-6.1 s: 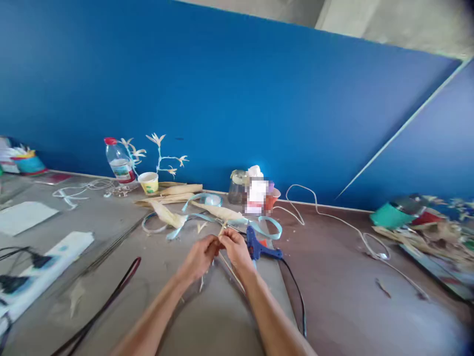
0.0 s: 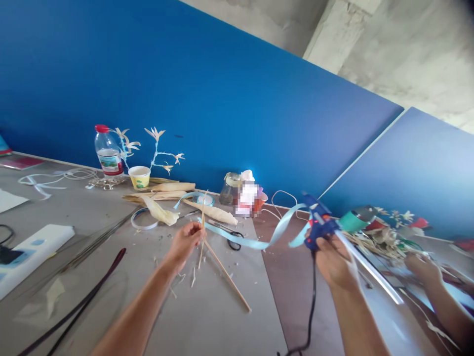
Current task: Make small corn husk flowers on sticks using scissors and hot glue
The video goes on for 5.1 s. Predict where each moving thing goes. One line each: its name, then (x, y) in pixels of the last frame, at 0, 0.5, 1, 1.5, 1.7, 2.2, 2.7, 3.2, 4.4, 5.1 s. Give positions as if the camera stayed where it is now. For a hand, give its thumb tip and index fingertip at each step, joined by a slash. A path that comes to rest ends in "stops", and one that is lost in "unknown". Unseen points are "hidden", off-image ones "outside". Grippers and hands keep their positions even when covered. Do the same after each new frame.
narrow corn husk strip: (203, 216) (190, 215) (173, 208) (190, 214) (194, 218) (198, 220) (197, 220) (202, 219) (199, 217) (204, 220)
blue hot glue gun: (320, 222) (248, 226) (239, 215) (230, 213) stops
black-handled scissors: (230, 234) (230, 234) (230, 234) (230, 234) (230, 234) (230, 234) (230, 234) (230, 234) (225, 235) (215, 245)
light blue ribbon: (263, 243) (221, 248) (163, 223) (152, 223) (147, 228) stops
left hand: (205, 231)/(204, 233) (203, 235)/(201, 236) (162, 219)/(165, 218) (179, 220)/(182, 221) (185, 223)/(188, 225) (187, 226)/(191, 227) (188, 225)/(190, 228) (192, 227)/(194, 229) (198, 227)/(200, 233) (203, 228)/(203, 236)
right hand: (315, 237)/(316, 223) (253, 241)/(251, 227) (248, 224)/(244, 213) (242, 218)/(234, 211) (242, 217)/(234, 210) (244, 218)/(236, 211) (241, 209)/(231, 206) (247, 236)/(240, 234) (226, 240)/(223, 230) (215, 255)/(213, 240)

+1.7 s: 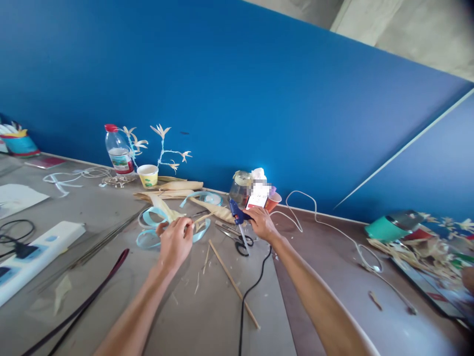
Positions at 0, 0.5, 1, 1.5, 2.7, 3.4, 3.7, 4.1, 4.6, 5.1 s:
narrow corn husk strip: (199, 220) (203, 222) (203, 222) (208, 221) (204, 220) (209, 223) (213, 225) (216, 225) (216, 225) (216, 230)
black-handled scissors: (238, 238) (238, 238) (238, 238) (238, 238) (232, 242) (221, 251) (217, 249) (220, 250) stops
left hand: (190, 225)/(193, 227) (192, 228)/(196, 229) (193, 227)/(195, 230) (196, 229)/(199, 231) (203, 230)/(205, 237) (208, 231)/(208, 241) (211, 235)/(212, 240) (215, 236)/(215, 241) (215, 235)/(215, 245) (214, 237)/(216, 235)
right hand: (252, 220)/(243, 211) (254, 221)/(246, 213) (251, 211)/(240, 208) (257, 244)/(249, 241) (232, 248)/(229, 236) (220, 263)/(218, 245) (219, 264)/(217, 248) (220, 262)/(218, 247) (221, 262)/(217, 246) (224, 260)/(220, 245)

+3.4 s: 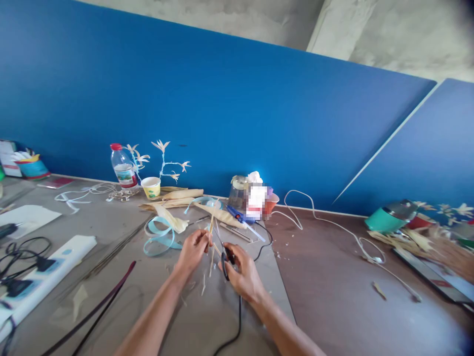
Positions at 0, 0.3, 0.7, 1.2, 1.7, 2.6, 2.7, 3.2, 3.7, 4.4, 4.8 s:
left hand: (210, 234)/(211, 243) (214, 237)/(215, 242) (217, 238)/(218, 243) (218, 237)/(218, 246) (217, 239)/(219, 238) (204, 231)/(203, 228) (203, 230)/(201, 226) (200, 227)/(199, 224) stops

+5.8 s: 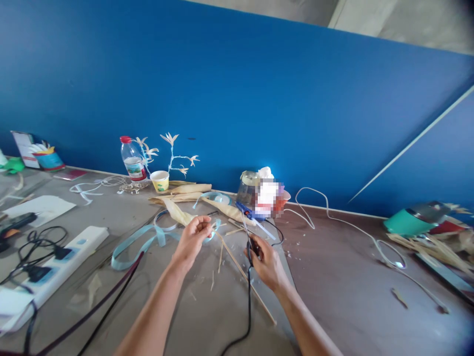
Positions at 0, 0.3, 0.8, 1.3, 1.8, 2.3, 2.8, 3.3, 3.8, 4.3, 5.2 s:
narrow corn husk strip: (213, 224) (220, 234) (229, 239) (242, 253) (241, 249) (242, 252) (255, 249) (246, 258) (251, 258) (251, 259) (248, 251)
left hand: (213, 227)/(211, 221) (218, 232)/(219, 231) (228, 237)/(228, 237) (241, 253)/(240, 254) (222, 233)/(224, 234) (237, 252)/(236, 258) (234, 243)/(234, 253) (244, 260)/(239, 266) (246, 262)/(247, 267) (244, 263)/(245, 271) (242, 255)/(241, 261)
right hand: (248, 249)/(247, 237) (254, 254)/(254, 238) (248, 246)/(244, 240) (247, 256)/(245, 263) (248, 252)/(247, 258) (248, 251)/(248, 259) (262, 242)/(263, 250) (251, 250)/(253, 257) (254, 248)/(259, 260) (253, 247)/(258, 259) (250, 244)/(251, 251)

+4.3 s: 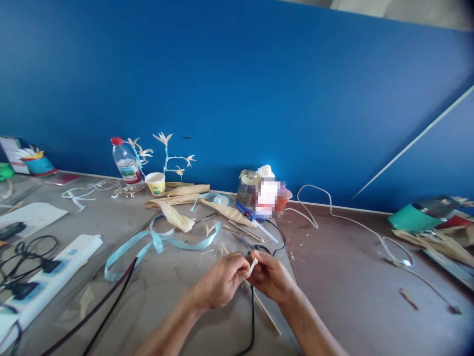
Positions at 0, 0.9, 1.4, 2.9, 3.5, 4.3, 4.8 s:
narrow corn husk strip: (253, 266) (249, 256) hidden hidden hidden hidden hidden
left hand: (245, 270)/(246, 279) (242, 261)/(242, 267) (201, 236)/(207, 238) (220, 246)/(221, 247) (218, 253)/(216, 261) (217, 252)/(220, 257) (219, 254)/(220, 256)
right hand: (254, 252)/(260, 265) (251, 249)/(252, 257) (255, 247)/(254, 254) (251, 248)/(248, 237) (247, 255)/(242, 247) (238, 268)/(239, 274) (241, 267)/(244, 276)

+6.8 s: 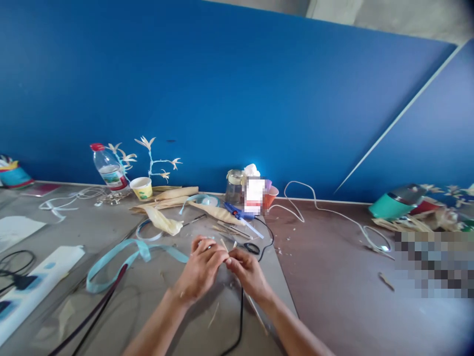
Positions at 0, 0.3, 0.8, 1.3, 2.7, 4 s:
left hand: (223, 258)/(228, 260) (217, 252)/(225, 247) (207, 241)/(211, 240) (225, 250)/(227, 248) (218, 246)/(217, 246) (216, 244)/(216, 243)
right hand: (227, 260)/(226, 267) (233, 251)/(233, 264) (242, 244)/(239, 257) (236, 250)/(233, 263) (238, 253)/(233, 257) (235, 271)/(239, 244)

